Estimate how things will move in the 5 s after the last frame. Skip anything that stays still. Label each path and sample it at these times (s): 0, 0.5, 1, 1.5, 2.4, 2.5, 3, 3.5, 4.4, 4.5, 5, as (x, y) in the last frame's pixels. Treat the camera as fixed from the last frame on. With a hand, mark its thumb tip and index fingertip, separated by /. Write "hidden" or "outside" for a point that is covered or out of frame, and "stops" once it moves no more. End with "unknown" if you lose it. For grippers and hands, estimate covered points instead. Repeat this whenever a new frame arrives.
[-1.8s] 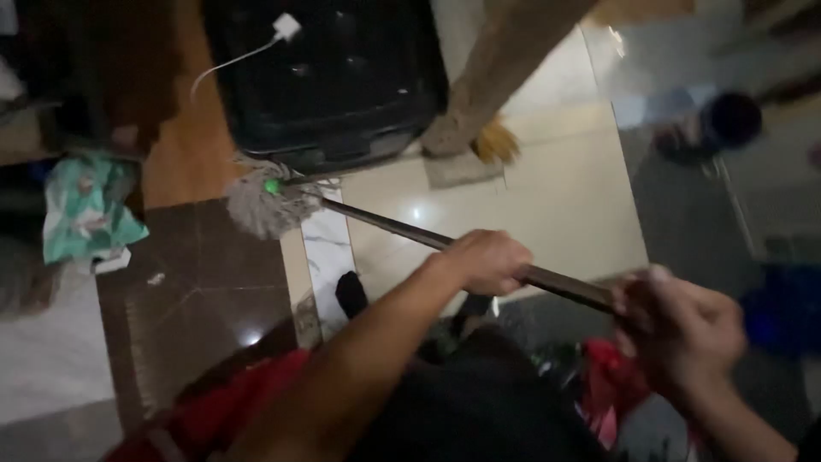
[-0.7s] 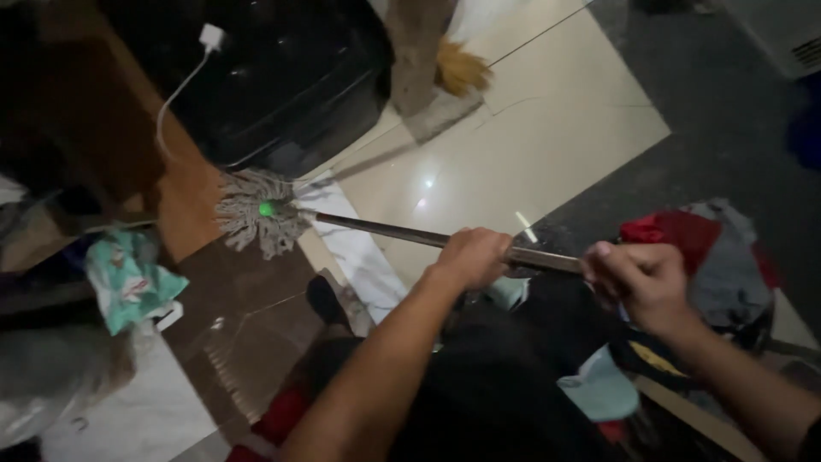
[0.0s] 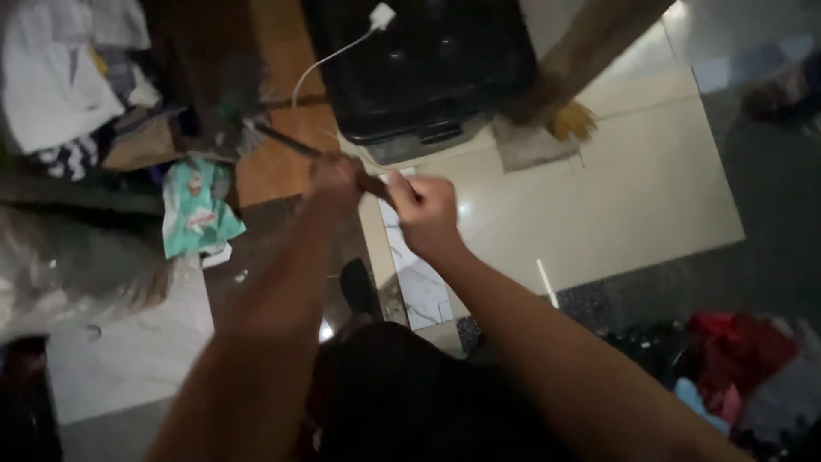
string mop with green cap and dark handle: (293, 144) (530, 255) (252, 133) (460, 235) (173, 99) (196, 111) (367, 269) (236, 139) (272, 258) (247, 217) outside
left hand: (363, 188)/(360, 180) (642, 332)/(637, 327) (333, 184)/(319, 150) (549, 303)/(546, 294) (268, 158)/(266, 147) (287, 170)/(284, 159) (449, 383)/(446, 366) (285, 188)/(291, 186) (334, 364)/(338, 351) (302, 314)/(306, 308) (178, 112)/(183, 110)
right hand: (392, 173)/(405, 209) (806, 365)/(787, 403) (322, 158)/(336, 180) (649, 320)/(647, 357) (224, 135)/(244, 175) (266, 160)/(275, 196) (509, 451)/(483, 453) (254, 230)/(269, 252) (361, 439)/outside (315, 369)/(305, 398) (114, 8)/(126, 42)

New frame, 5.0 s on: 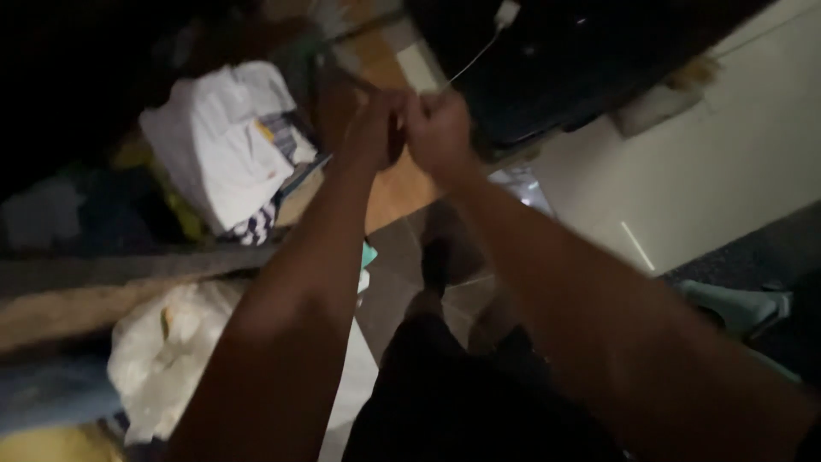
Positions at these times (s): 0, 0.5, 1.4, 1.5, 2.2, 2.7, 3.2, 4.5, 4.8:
string mop with green cap and dark handle: (357, 82) (566, 301) (379, 136) (422, 176) (461, 183) (430, 155) (540, 294) (508, 299) (395, 148)
left hand: (420, 171)/(418, 167) (652, 404)/(647, 385) (430, 157)/(439, 161) (484, 223)/(485, 218) (483, 245)/(491, 239) (461, 212)/(465, 199) (618, 376)/(603, 361) (566, 373)/(568, 365) (422, 191)/(426, 185)
right hand: (411, 92)/(410, 120) outside (439, 177)/(439, 201) (508, 266)/(517, 288) (511, 311)/(513, 317) (483, 261)/(480, 268) (742, 460)/outside (667, 461)/outside (457, 221)/(459, 236)

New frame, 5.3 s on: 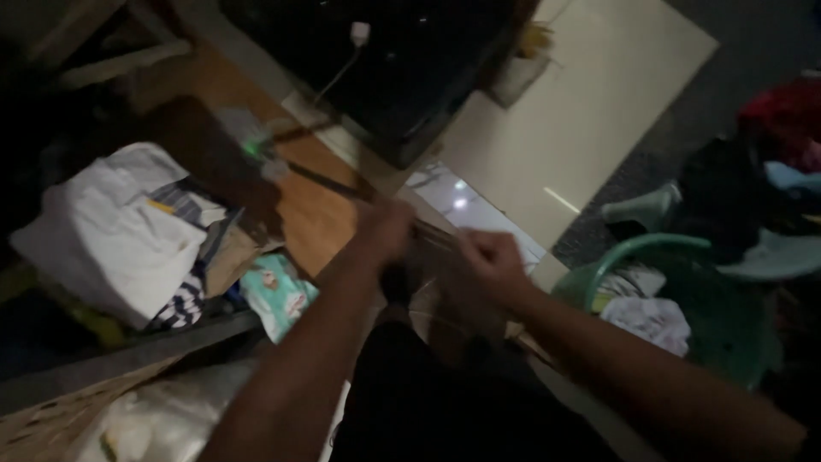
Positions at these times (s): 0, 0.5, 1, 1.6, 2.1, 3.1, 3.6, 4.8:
string mop with green cap and dark handle: (336, 187) (389, 205) (190, 90) (433, 233) (317, 169) (384, 337) (278, 344) outside
left hand: (411, 227)/(413, 224) (467, 260)/(467, 248) (269, 114)/(269, 108) (512, 282)/(515, 269) (383, 216)/(387, 201) (478, 423)/(479, 408) (342, 426)/(347, 427) outside
right hand: (461, 240)/(474, 269) (540, 270)/(555, 302) (236, 95)/(256, 119) (629, 293)/(637, 329) (437, 211)/(445, 239) outside outside outside

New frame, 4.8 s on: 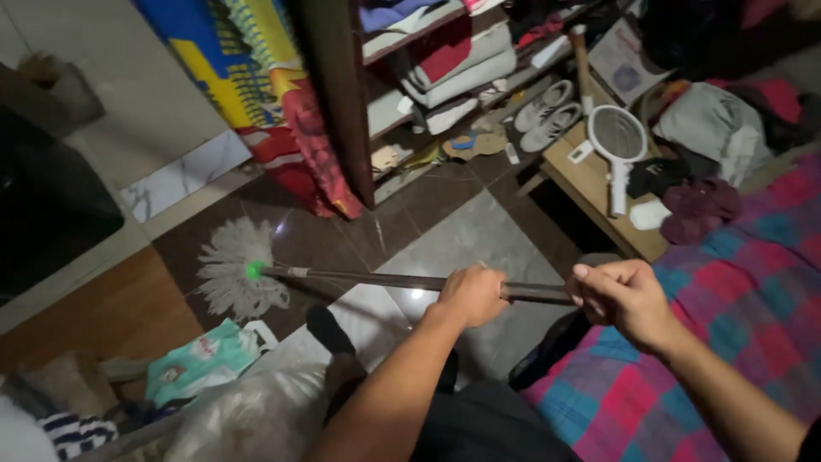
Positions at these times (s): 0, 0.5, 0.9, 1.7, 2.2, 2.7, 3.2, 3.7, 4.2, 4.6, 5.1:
string mop with green cap and dark handle: (385, 280) (140, 256) (173, 265) (273, 250) (218, 225) (433, 273) (135, 176) (390, 276) (352, 257) (143, 222) (419, 270)
left hand: (505, 300)/(499, 294) (245, 272)/(250, 256) (267, 279)/(275, 265) (355, 275)/(355, 273) (301, 254)/(302, 244) (553, 330)/(542, 318) (219, 212)/(213, 197) (493, 329)/(485, 319) (444, 287)/(437, 282) (232, 255)/(232, 244) (539, 309)/(520, 295)
right hand: (585, 266)/(600, 307) (228, 245)/(263, 267) (266, 266)/(299, 282) (393, 277)/(410, 304) (302, 246)/(334, 267) (650, 316)/(648, 355) (175, 185)/(214, 212) (563, 319)/(560, 346) (503, 264)/(504, 296) (194, 248)/(211, 247) (621, 293)/(613, 305)

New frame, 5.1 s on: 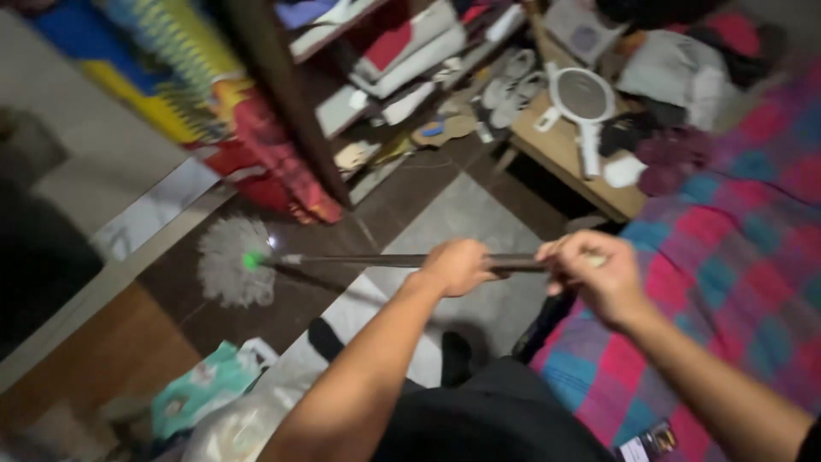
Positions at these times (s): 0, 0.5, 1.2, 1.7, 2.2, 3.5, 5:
string mop with green cap and dark handle: (375, 261) (234, 246) (278, 273) (353, 267) (50, 264) (107, 237) (68, 237)
left hand: (502, 279)/(483, 269) (326, 256)/(324, 251) (373, 284)/(369, 284) (468, 284)/(466, 277) (164, 272)/(158, 249) (203, 268)/(203, 233) (160, 244)/(153, 233)
right hand: (569, 250)/(565, 264) (344, 230)/(348, 257) (413, 269)/(413, 296) (545, 245)/(549, 285) (114, 251)/(150, 272) (185, 238)/(222, 251) (105, 239)/(140, 260)

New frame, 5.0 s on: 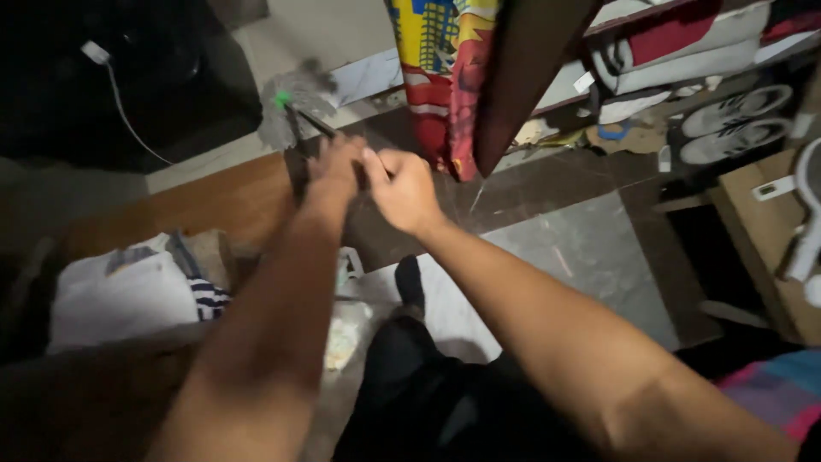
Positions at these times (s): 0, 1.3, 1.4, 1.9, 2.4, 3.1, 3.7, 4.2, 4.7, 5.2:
string mop with green cap and dark handle: (318, 126) (296, 193) (327, 208) (720, 299) (605, 243) (520, 236) (598, 244) (370, 147) (584, 284) (520, 248)
left hand: (367, 157)/(363, 142) (369, 215)/(364, 207) (397, 233)/(390, 216) outside (694, 269)/(684, 267) (593, 260)/(595, 254) (696, 308)/(686, 304) (425, 183)/(427, 165) (689, 363)/(684, 348) (596, 328)/(594, 317)
right hand: (366, 153)/(377, 182) (369, 197)/(382, 224) (413, 220)/(426, 242) outside outside (701, 272)/(687, 293) outside (461, 165)/(460, 199) outside/(801, 413) (710, 360)/(683, 383)

